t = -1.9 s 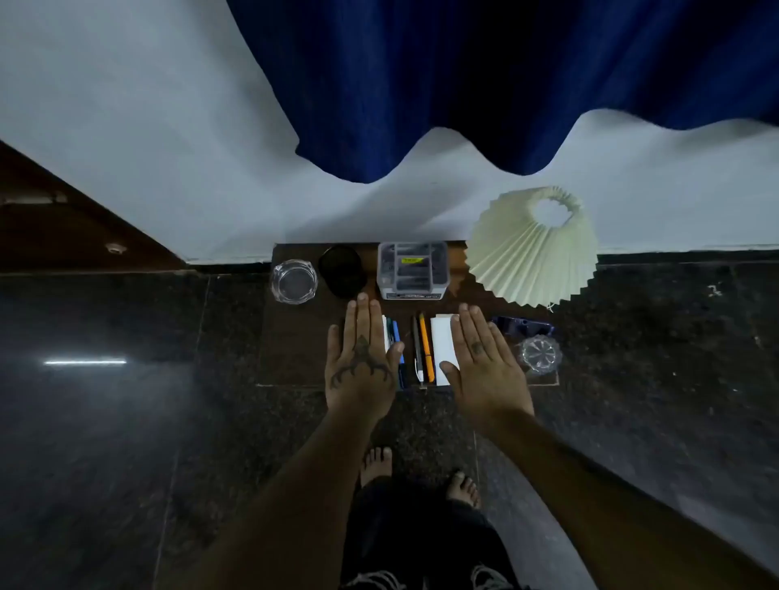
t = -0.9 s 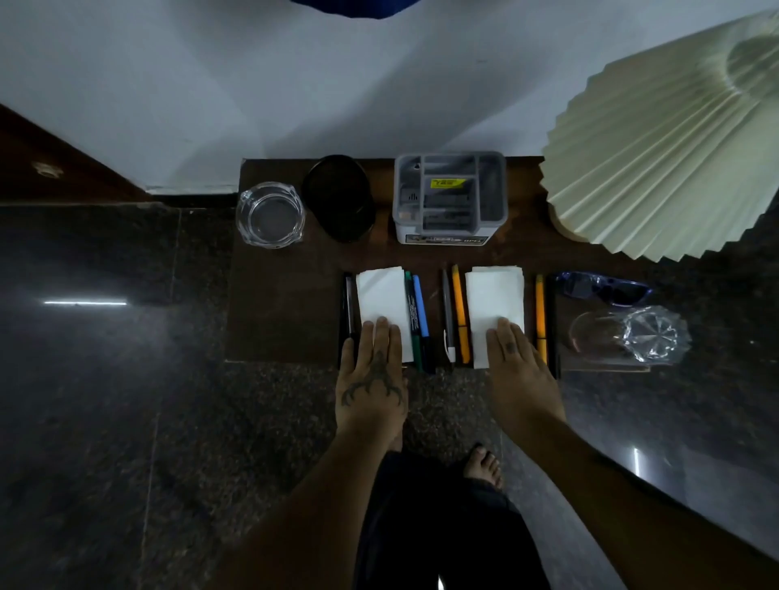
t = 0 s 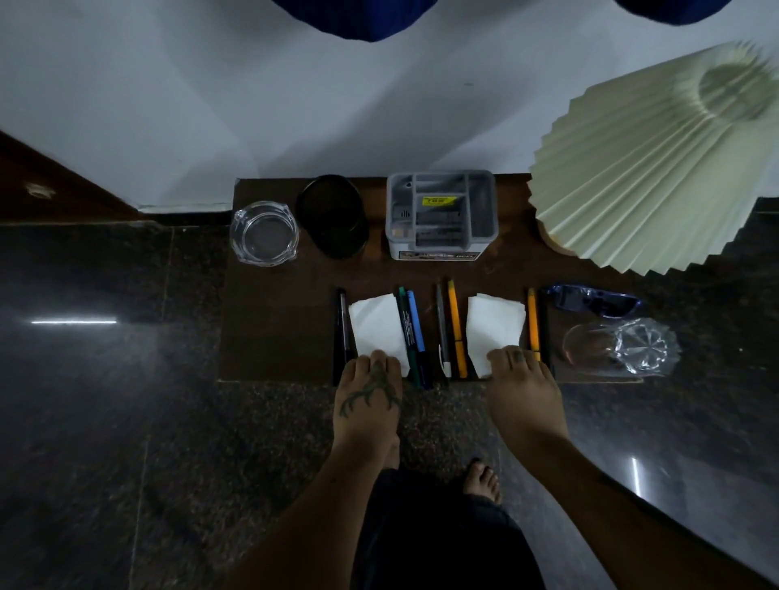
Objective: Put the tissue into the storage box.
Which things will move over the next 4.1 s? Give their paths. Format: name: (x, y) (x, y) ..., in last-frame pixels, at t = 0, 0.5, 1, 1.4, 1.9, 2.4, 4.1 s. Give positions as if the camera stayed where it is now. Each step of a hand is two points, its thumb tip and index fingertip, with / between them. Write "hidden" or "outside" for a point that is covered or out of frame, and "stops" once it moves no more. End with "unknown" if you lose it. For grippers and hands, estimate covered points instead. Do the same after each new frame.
plain white folded tissue: (379, 331) (380, 279) (401, 179) (395, 184) (393, 183) (396, 187) (389, 204)
white folded tissue with blue logo: (494, 331) (503, 288) (531, 188) (515, 175) (504, 182) (505, 184) (485, 200)
left hand: (383, 393)/(386, 381) (397, 357)/(381, 348) (386, 205)/(382, 213) (381, 193)/(375, 196) (382, 189)/(374, 198) (383, 190)/(375, 198) (411, 302)/(410, 331)
right hand: (506, 387)/(500, 373) (530, 308)/(536, 281) (568, 176)/(568, 155) (555, 159)/(555, 158) (547, 165)/(548, 148) (553, 175)/(545, 141) (493, 284)/(502, 266)

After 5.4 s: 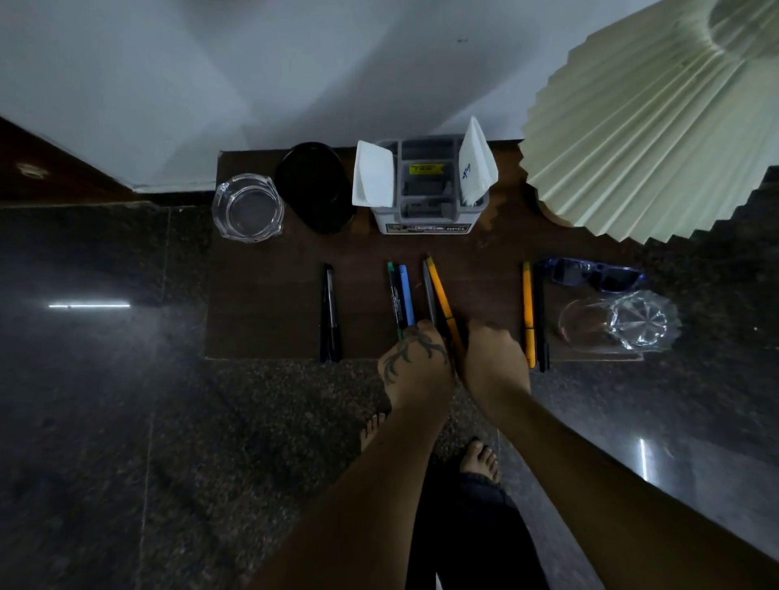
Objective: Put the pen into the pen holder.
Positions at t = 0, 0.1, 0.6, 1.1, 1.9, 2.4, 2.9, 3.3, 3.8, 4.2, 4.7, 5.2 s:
grey pen with white clip: (430, 298) (430, 299) (441, 303) (369, 282) (277, 197) (292, 195) (304, 192) stops
orange pen with blue end: (444, 304) (445, 305) (456, 302) (457, 283) (308, 176) (314, 182) (303, 197) stops
black pen with green cap: (396, 300) (396, 300) (396, 300) (396, 300) (396, 300) (396, 300) (396, 300) (396, 300) (386, 292) (384, 288) (362, 287) (283, 260)
blue pen with dark cap: (408, 298) (408, 298) (408, 298) (408, 298) (408, 298) (408, 298) (408, 298) (408, 298) (404, 299) (419, 300) (406, 296) (364, 271)
left hand: (431, 342)/(427, 350) (429, 349)/(428, 357) (434, 345)/(429, 357) (382, 322)/(384, 340) (266, 223)/(273, 244) (290, 199)/(285, 210) (267, 227)/(289, 268) (390, 338)/(379, 343) (404, 337)/(388, 346) (403, 329)/(391, 348) (351, 322)/(361, 336) (277, 280)/(280, 280)
right hand: (470, 336)/(470, 337) (473, 336)/(471, 339) (480, 332)/(484, 342) (483, 319)/(486, 316) (323, 185)/(325, 174) (331, 204)/(328, 193) (332, 192)/(336, 178) (423, 321)/(428, 327) (415, 330)/(424, 336) (432, 329)/(442, 330) (425, 325)/(432, 321) (383, 282)/(383, 269)

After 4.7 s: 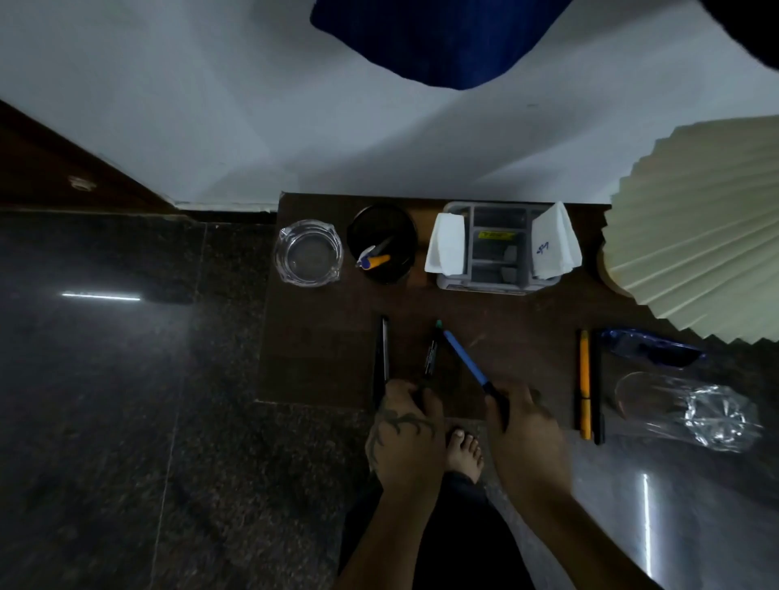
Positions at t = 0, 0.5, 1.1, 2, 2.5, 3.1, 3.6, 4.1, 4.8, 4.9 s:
black pen with green cap: (432, 355) (373, 343) (340, 235) (357, 259) stops
blue pen with dark cap: (471, 364) (442, 349) (409, 227) (391, 263) stops
slim black pen: (379, 362) (379, 362) (379, 362) (379, 362) (375, 355) (372, 348) (373, 343) (354, 346) (367, 236) (369, 238)
clear pen with black cap: (386, 355) (386, 355) (386, 355) (386, 355) (383, 357) (386, 348) (395, 350) (442, 340) (406, 245) (402, 247)
left hand: (418, 389)/(425, 403) (376, 369)/(368, 358) (335, 235)/(333, 234) (306, 261)/(334, 292) (369, 392)/(362, 399) (381, 388)/(367, 399) (368, 379)/(357, 385) (358, 359)/(339, 344) (347, 244)/(342, 247) (348, 251)/(344, 250)
right hand: (490, 396)/(494, 390) (468, 366)/(468, 352) (428, 242)/(426, 217) (407, 269)/(408, 247) (389, 396)/(405, 400) (397, 386)/(408, 384) (411, 381)/(422, 375) (457, 372)/(470, 366) (411, 261)/(419, 246) (407, 258)/(412, 242)

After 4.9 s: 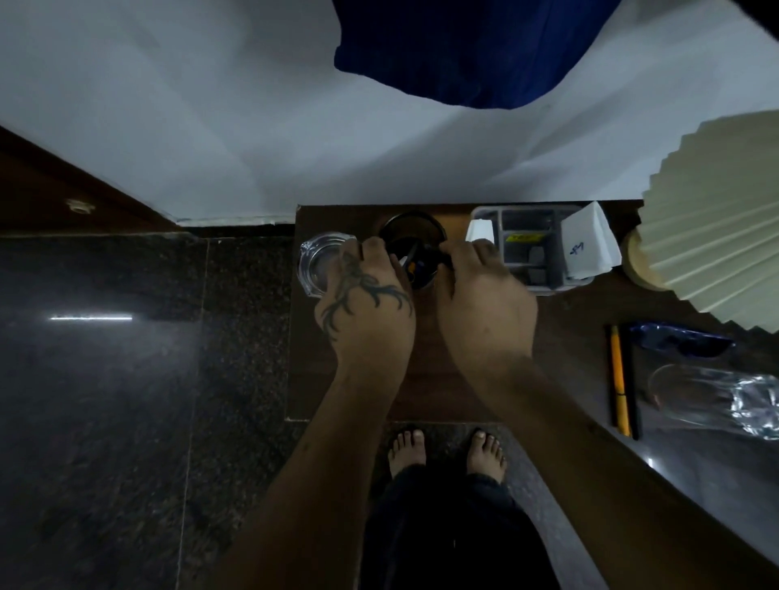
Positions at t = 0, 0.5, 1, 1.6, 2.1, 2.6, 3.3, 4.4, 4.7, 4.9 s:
orange pen: (618, 380) (618, 380) (618, 380) (618, 380) (614, 361) (584, 358) (440, 363) hidden hidden (383, 248)
black capped pen: (631, 382) (631, 382) (631, 382) (631, 382) (628, 371) (618, 379) (532, 356) (430, 250) (436, 254) (438, 252)
left hand: (380, 262)/(373, 261) (397, 250)/(389, 271) (457, 325)/(442, 319) (617, 400)/(597, 401) (636, 395)/(612, 397) (601, 395)/(583, 400) (443, 386)/(422, 376) (390, 245)/(378, 249) (394, 244)/(378, 246) (395, 240)/(374, 250)
right hand: (444, 267)/(447, 250) (453, 288)/(449, 264) (515, 346)/(516, 336) (661, 436)/(660, 429) (649, 425)/(648, 421) (641, 426)/(645, 420) (593, 397)/(587, 378) (458, 266)/(445, 247) stops

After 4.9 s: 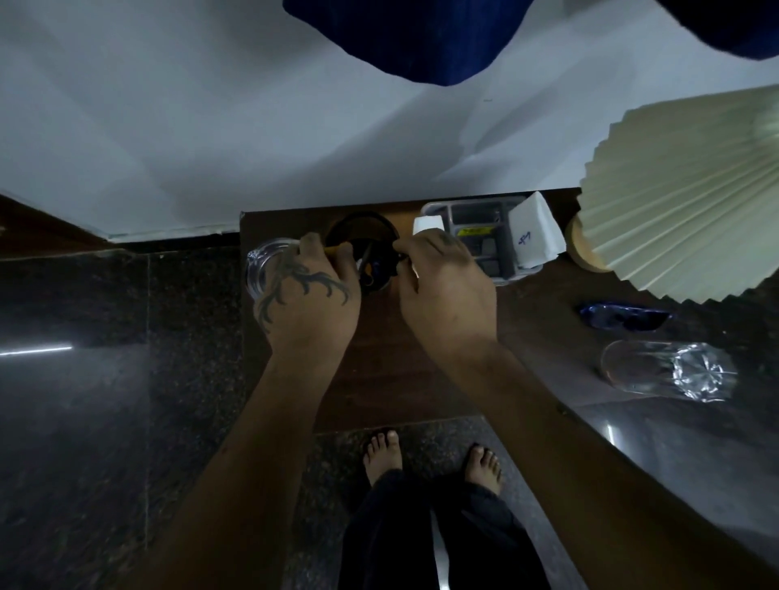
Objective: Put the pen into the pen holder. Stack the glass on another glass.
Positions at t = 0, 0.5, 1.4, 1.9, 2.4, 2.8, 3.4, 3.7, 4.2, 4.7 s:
tall clear drinking glass: (669, 370) (669, 370) (669, 370) (669, 370) (665, 378) (590, 403) (361, 445) (259, 410) (206, 285) (249, 249)
left hand: (342, 241)/(323, 253) (373, 330)/(337, 314) (579, 368)/(550, 382) (625, 336)/(611, 361) (648, 346)/(655, 384) (569, 367)/(591, 391) (326, 417)/(356, 431) (230, 418)/(242, 393) (217, 326)/(192, 270) (257, 282)/(221, 234)
right hand: (404, 266)/(400, 248) (444, 340)/(435, 327) (607, 419)/(604, 417) (695, 375)/(682, 387) (680, 361)/(655, 366) (607, 372)/(589, 376) (374, 408)/(365, 424) (288, 388)/(272, 386) (248, 265)/(217, 285) (263, 179)/(263, 220)

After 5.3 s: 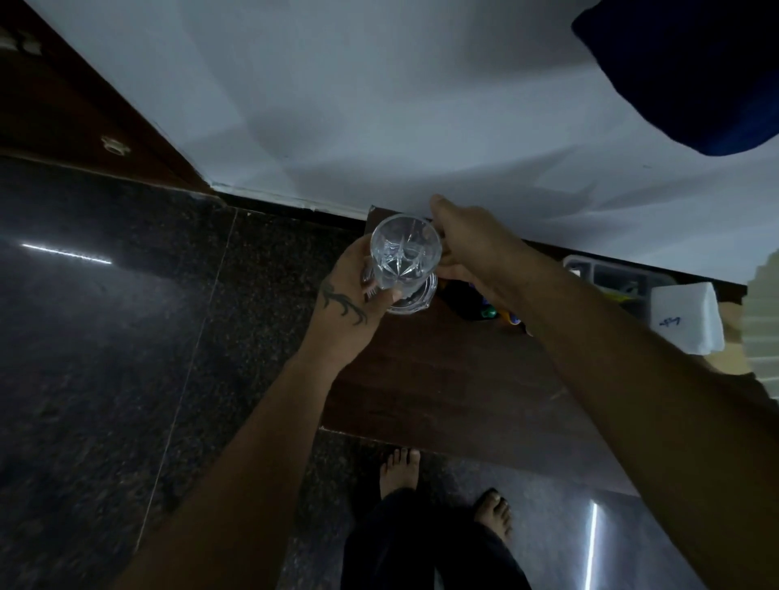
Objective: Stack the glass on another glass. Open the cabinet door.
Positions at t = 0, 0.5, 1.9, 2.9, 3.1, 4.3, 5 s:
tall clear drinking glass: (404, 257) (407, 265) (402, 272) (402, 272) (402, 272) hidden hidden
brown cabinet door with metal handle: hidden hidden hidden hidden (446, 480) (404, 455) (398, 506)
left hand: (399, 288)/(387, 235) (400, 295)/(386, 245) (481, 407)/(455, 366) (548, 534)/(526, 504) (533, 522)/(510, 495) (466, 504)/(457, 490) (431, 578)/(428, 534)
right hand: (429, 194)/(419, 228) (420, 198)/(409, 240) (587, 389)/(575, 413) (572, 529)/(560, 519) (562, 537)/(553, 531) (516, 526)/(517, 481) outside/(479, 576)

